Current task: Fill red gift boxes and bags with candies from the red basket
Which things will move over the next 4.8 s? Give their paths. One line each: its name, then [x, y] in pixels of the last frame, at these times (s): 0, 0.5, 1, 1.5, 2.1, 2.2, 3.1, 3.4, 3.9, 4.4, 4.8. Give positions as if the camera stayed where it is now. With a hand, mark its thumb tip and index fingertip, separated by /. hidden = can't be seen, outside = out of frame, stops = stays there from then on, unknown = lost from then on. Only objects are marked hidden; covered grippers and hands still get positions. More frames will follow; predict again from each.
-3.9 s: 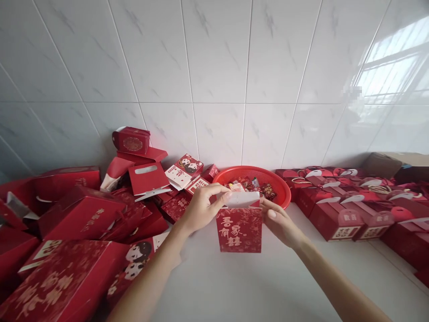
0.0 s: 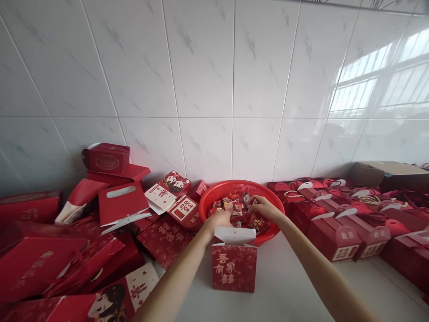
handful of wrapped candies: hidden [256, 199] [255, 201] [255, 204] [260, 201] [260, 201] [258, 202] [259, 201] [262, 198] [253, 224] [245, 227]
right hand: [251, 209]/[250, 204] [253, 202]/[252, 197] [246, 199]/[245, 196] [248, 194]/[250, 201] [247, 200]/[251, 200] [247, 200]/[251, 200] [246, 201]/[252, 202] [245, 198]/[250, 202] [249, 199]/[250, 192] [244, 232]/[238, 229] [231, 234]/[228, 216]

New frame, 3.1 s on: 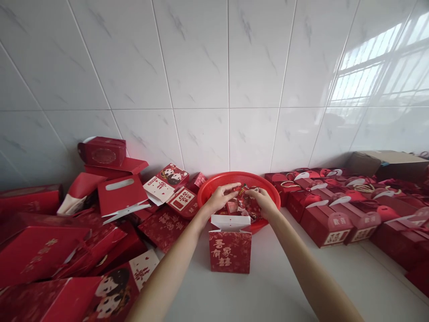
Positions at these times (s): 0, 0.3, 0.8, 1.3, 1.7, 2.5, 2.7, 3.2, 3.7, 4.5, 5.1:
red floral gift bag with Chinese characters: [230, 248] [230, 248] [230, 248] [231, 251] [232, 253] [233, 251] [233, 251] [231, 250] [233, 229] stops
handful of wrapped candies: [253, 192] [255, 191] [257, 188] [247, 212] [239, 214] [244, 214] [234, 216] hidden hidden hidden hidden
left hand: [241, 195]/[243, 186] [241, 198]/[247, 190] [224, 195]/[230, 196] [226, 237]/[231, 226] [224, 242]/[229, 224] [225, 240]/[229, 224] [225, 240]/[228, 226] [225, 234]/[228, 225] [219, 211]/[223, 204] [217, 203]/[214, 190] [218, 205]/[216, 198]
right hand: [242, 191]/[247, 193] [241, 188]/[246, 192] [244, 189]/[245, 183] [238, 220]/[233, 217] [226, 221]/[222, 205] [238, 196]/[232, 197] [235, 197]/[221, 194] [231, 197]/[227, 194] [237, 204]/[233, 184] [234, 197]/[228, 196] [235, 192]/[242, 204]

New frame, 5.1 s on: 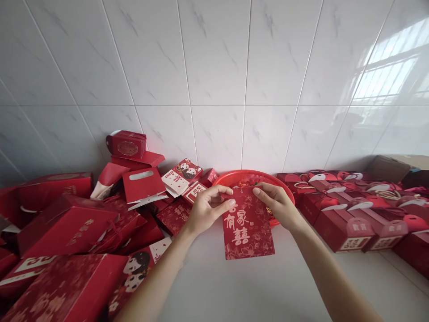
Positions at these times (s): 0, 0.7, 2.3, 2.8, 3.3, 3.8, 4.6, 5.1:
red floral gift bag with Chinese characters: [247, 223] [243, 221] [247, 234] outside hidden hidden hidden hidden
left hand: [236, 199]/[232, 193] [229, 192]/[216, 206] [240, 203]/[243, 205] [242, 212]/[242, 206] [238, 215]/[242, 212] [220, 192]/[220, 188] [166, 189]/[165, 199] [167, 193]/[165, 202]
right hand: [253, 188]/[258, 200] [258, 189]/[263, 202] [262, 207]/[257, 212] outside unknown

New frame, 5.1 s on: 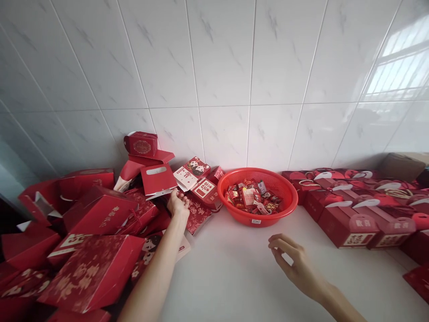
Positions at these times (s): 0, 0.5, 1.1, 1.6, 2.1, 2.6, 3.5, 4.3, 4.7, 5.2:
plain red gift bag with oval window: [159, 180] [188, 165] [252, 251] [248, 243] stops
left hand: [177, 187]/[176, 195] [191, 182]/[188, 193] [248, 225]/[232, 228] [241, 218]/[237, 225] [236, 192]/[243, 207] [243, 191]/[245, 196] [248, 187]/[247, 188] [244, 181]/[243, 183] stops
right hand: [275, 248]/[270, 252] [278, 239]/[273, 235] [268, 259]/[262, 223] [273, 207]/[269, 202] [260, 194]/[261, 191] [258, 183]/[260, 186] [265, 205]/[263, 199] [256, 182]/[254, 180] [261, 219]/[255, 212] [260, 199]/[259, 197]

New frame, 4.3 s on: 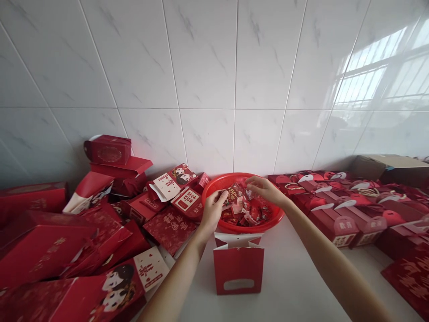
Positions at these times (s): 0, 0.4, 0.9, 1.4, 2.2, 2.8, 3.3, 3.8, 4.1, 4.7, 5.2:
red snack packet with gold lettering: [231, 195] [232, 197] [232, 197] [231, 197] [232, 197] [231, 198] [213, 267] [218, 268] [215, 272] [205, 281] [203, 278]
handful of red wrapped candies: hidden hidden hidden [250, 196] [256, 195] [260, 195] [255, 232] [251, 228] [250, 224] [249, 232] hidden
left hand: [231, 191]/[230, 193] [232, 191]/[230, 195] [232, 192]/[231, 195] [231, 192]/[231, 195] [232, 192]/[231, 194] [231, 191]/[233, 190] [215, 244]/[219, 247] [220, 251]/[222, 256] [220, 257]/[219, 263] [215, 267]/[215, 270] [215, 263]/[212, 266]
right hand: [244, 191]/[242, 188] [251, 230]/[244, 223] [248, 208]/[248, 206] [249, 205]/[246, 200] [250, 194]/[250, 191] [250, 200]/[248, 189] [245, 243]/[235, 235] [244, 237]/[239, 230] [244, 227]/[236, 230] [241, 225]/[243, 226] [227, 236]/[224, 237]

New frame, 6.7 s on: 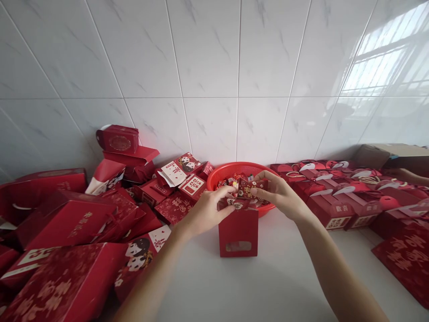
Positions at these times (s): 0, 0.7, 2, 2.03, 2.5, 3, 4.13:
plain red gift bag with oval window: [239, 231] [234, 230] [234, 233] [234, 233] [234, 234] [235, 230] [244, 218]
red snack packet with gold lettering: [242, 194] [246, 195] [241, 204] [241, 204] [237, 210] hidden hidden
left hand: [235, 205]/[239, 190] [233, 201]/[239, 200] [227, 214]/[230, 213] [227, 214]/[232, 213] [229, 221]/[238, 208] [230, 219]/[237, 206] [227, 190]/[230, 186]
right hand: [250, 189]/[256, 186] [249, 192]/[251, 188] [241, 200]/[250, 200] [241, 200]/[251, 200] [243, 208]/[236, 209] [238, 215]/[232, 223] [253, 183]/[255, 195]

